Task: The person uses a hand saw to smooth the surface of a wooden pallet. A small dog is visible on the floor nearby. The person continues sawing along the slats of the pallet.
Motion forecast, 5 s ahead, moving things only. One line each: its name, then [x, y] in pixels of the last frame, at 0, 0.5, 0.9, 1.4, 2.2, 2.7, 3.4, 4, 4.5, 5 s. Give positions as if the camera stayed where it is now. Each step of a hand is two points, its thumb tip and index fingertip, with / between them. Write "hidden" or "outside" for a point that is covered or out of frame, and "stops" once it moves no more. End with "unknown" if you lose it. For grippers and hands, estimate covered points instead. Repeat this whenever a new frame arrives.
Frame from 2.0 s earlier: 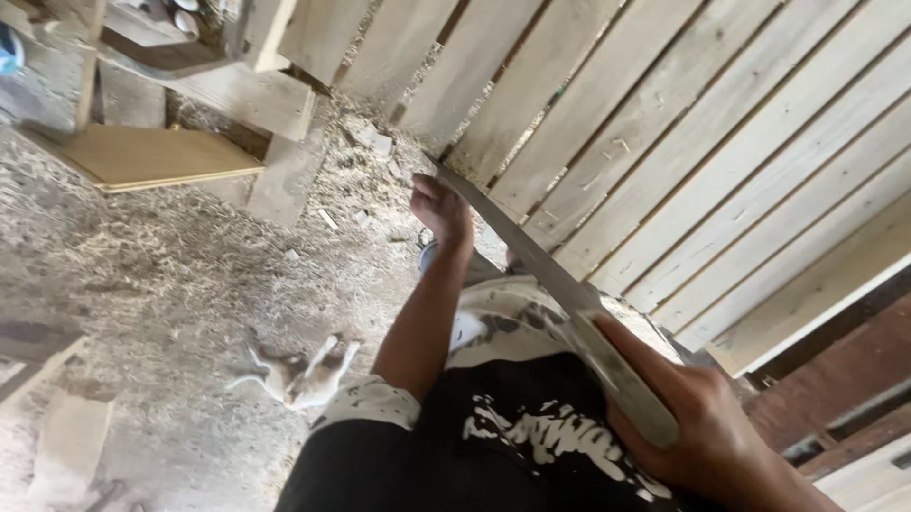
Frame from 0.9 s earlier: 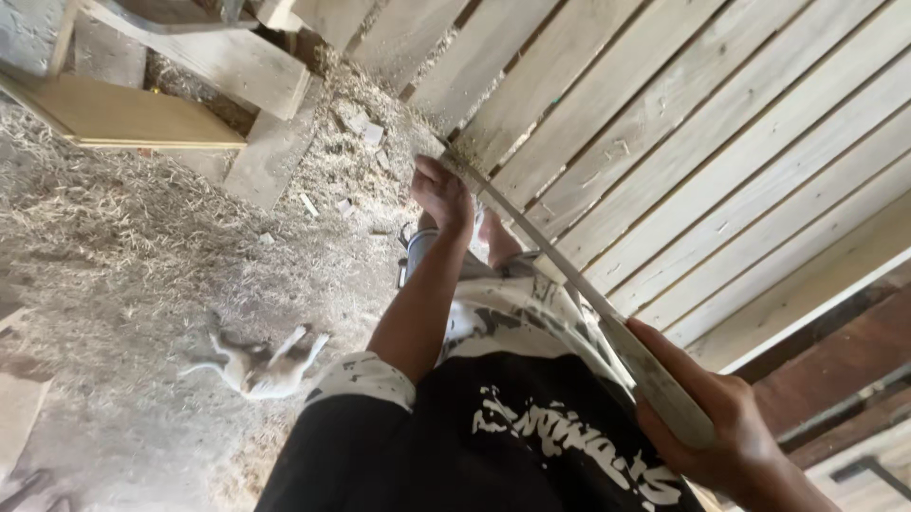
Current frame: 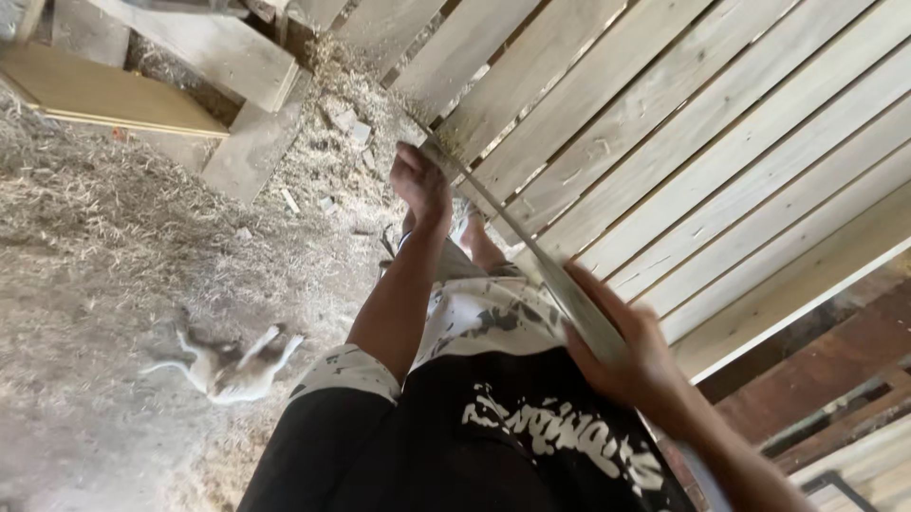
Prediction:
hand saw with pale handle: [532, 249] [502, 219] [464, 189] [492, 216] [563, 270] [582, 288] [502, 209] [476, 187] [479, 188] [507, 215]
left hand: [399, 140]/[423, 168] [398, 140]/[423, 160] [412, 151]/[438, 175] [405, 146]/[432, 168] [452, 173]/[459, 162] [443, 179]/[457, 162] [459, 186]/[467, 158] [434, 168]/[446, 168] [457, 169]/[463, 157] [465, 167]/[466, 169]
right hand: [570, 328]/[570, 267] [530, 287]/[528, 222] [490, 267]/[489, 216] [520, 299]/[521, 234] [589, 375]/[603, 304] [621, 395]/[627, 326] [530, 286]/[531, 224] [505, 268]/[499, 200] [492, 247]/[483, 201] [529, 276]/[529, 217]

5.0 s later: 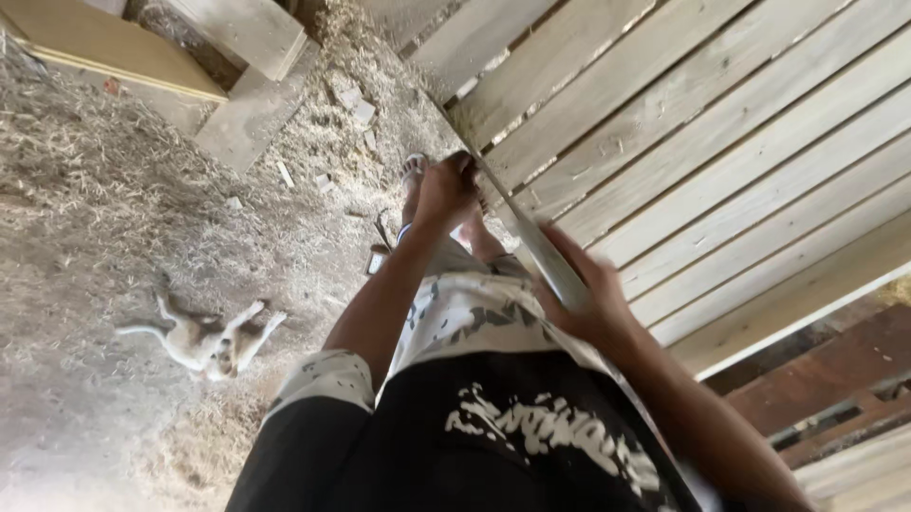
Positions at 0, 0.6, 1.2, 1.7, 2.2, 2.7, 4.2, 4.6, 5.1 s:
hand saw with pale handle: [518, 220] [494, 191] [502, 188] [517, 226] [519, 249] [557, 281] [591, 315] [522, 233] [583, 310]
left hand: [474, 164]/[475, 167] [473, 172]/[475, 171] [475, 165]/[475, 163] [474, 162]/[473, 164] [447, 165]/[453, 159] [446, 163]/[452, 154] [446, 163]/[450, 164] [446, 155]/[448, 154] [447, 172]/[446, 176]
right hand: [536, 284]/[540, 225] [520, 265]/[524, 208] [520, 266]/[525, 208] [535, 305]/[537, 239] [552, 332]/[546, 270] [568, 344]/[569, 296] [628, 429]/[640, 368] [531, 303]/[541, 251] [626, 424]/[629, 350]

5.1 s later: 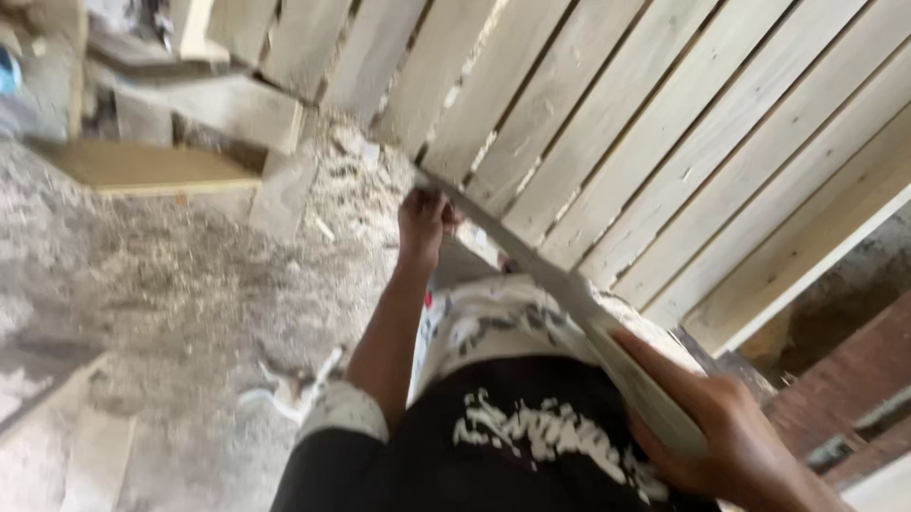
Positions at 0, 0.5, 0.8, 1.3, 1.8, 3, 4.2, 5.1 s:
hand saw with pale handle: [569, 296] [511, 245] [489, 223] [518, 244] [551, 261] [587, 293] [582, 297] [461, 202]
left hand: [442, 191]/[443, 195] [433, 185]/[438, 188] [439, 182]/[442, 186] [434, 179]/[441, 185] [441, 174]/[447, 177] [465, 189]/[466, 179] [448, 174]/[456, 173] [451, 183]/[458, 172]
right hand: [636, 408]/[622, 329] [558, 322]/[538, 261] [541, 305]/[525, 240] [566, 313]/[551, 263] [596, 308]/[581, 265] [641, 396]/[642, 323] [647, 421]/[636, 340] [499, 274]/[480, 202]

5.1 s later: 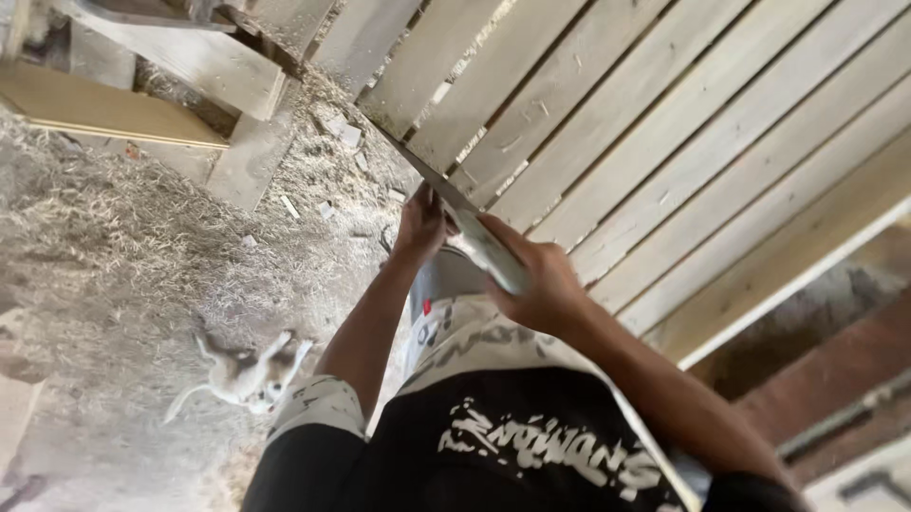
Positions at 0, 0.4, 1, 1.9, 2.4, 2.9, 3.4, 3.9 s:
hand saw with pale handle: [455, 206] [492, 243] [446, 208] [563, 311] [573, 329] [560, 308] [526, 269] [479, 221]
left hand: [439, 186]/[446, 175] [434, 192]/[439, 186] [436, 192]/[447, 189] [452, 205]/[459, 204] [435, 207]/[442, 209] [433, 196]/[440, 199] [441, 188]/[448, 195] [442, 197]/[451, 189]
right hand: [489, 280]/[474, 207] [517, 297]/[503, 242] [496, 298]/[484, 233] [616, 404]/[607, 334] [635, 441]/[628, 363] [604, 411]/[589, 330] [570, 357]/[566, 288] [510, 286]/[500, 232]

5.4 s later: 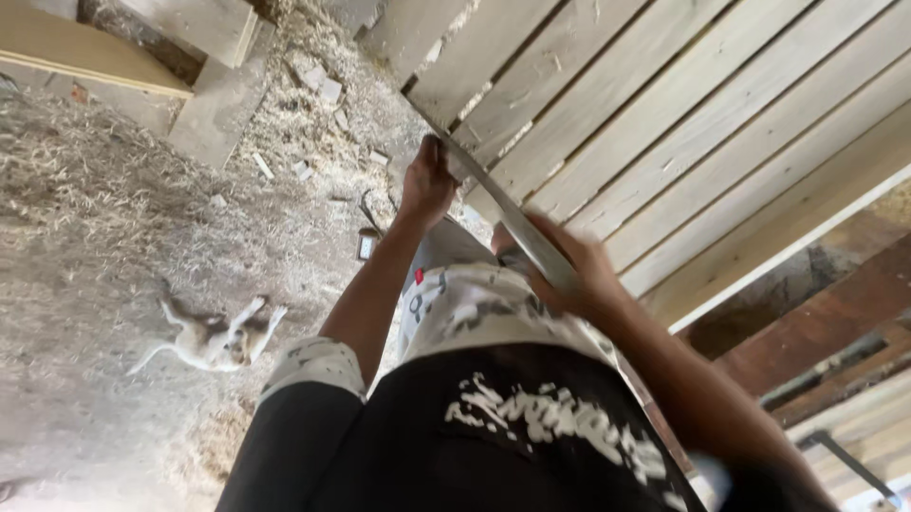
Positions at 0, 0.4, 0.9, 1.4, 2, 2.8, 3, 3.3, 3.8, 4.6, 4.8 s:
hand saw with pale handle: [508, 210] [586, 297] [558, 269] [509, 199] [537, 236] [574, 286] [523, 235] [539, 250] [578, 287] [531, 223] [523, 218]
left hand: [453, 158]/[445, 143] [436, 153]/[444, 150] [441, 150]/[443, 149] [432, 146]/[438, 137] [434, 148]/[431, 134] [461, 179]/[461, 168] [461, 185]/[459, 169] [459, 185]/[455, 166] stops
right hand: [522, 265]/[523, 213] [637, 402]/[642, 325] [593, 349]/[596, 281] [538, 269]/[538, 204] [568, 303]/[571, 243] [626, 402]/[635, 336] [556, 320]/[562, 273] [575, 335]/[575, 281] [626, 399]/[629, 325] [568, 312]/[573, 266] [558, 304]/[565, 244]

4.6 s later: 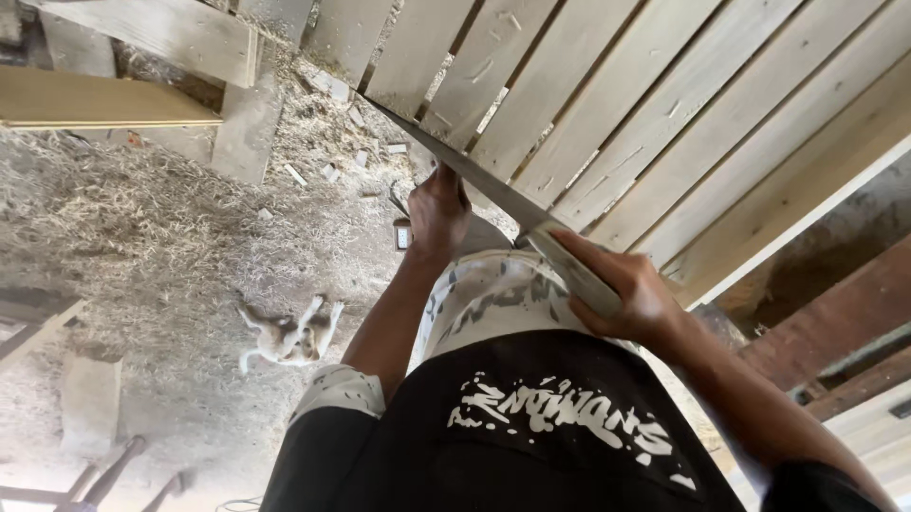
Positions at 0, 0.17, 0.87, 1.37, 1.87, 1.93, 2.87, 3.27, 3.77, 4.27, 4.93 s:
hand saw with pale handle: [517, 210] [504, 206] [479, 202] [469, 174] [491, 201] [488, 194] [467, 190] [340, 150] [368, 162] [451, 201] [367, 136]
left hand: [454, 177]/[454, 165] [451, 175]/[455, 160] [441, 178]/[448, 176] [465, 173]/[478, 172] [459, 171]/[464, 173] [456, 170]/[461, 164] [474, 193]/[480, 175] [380, 151]/[400, 154] [359, 129]/[387, 154] [367, 132]/[399, 152] [377, 136]/[405, 140]
right hand: [565, 297]/[561, 249] [551, 289]/[547, 228] [524, 277]/[513, 218] [505, 255]/[493, 186] [534, 282]/[527, 224] [532, 273]/[524, 214] [506, 250]/[493, 196] [386, 216]/[378, 155] [400, 224]/[391, 161] [492, 286]/[484, 220] [436, 239]/[423, 172]

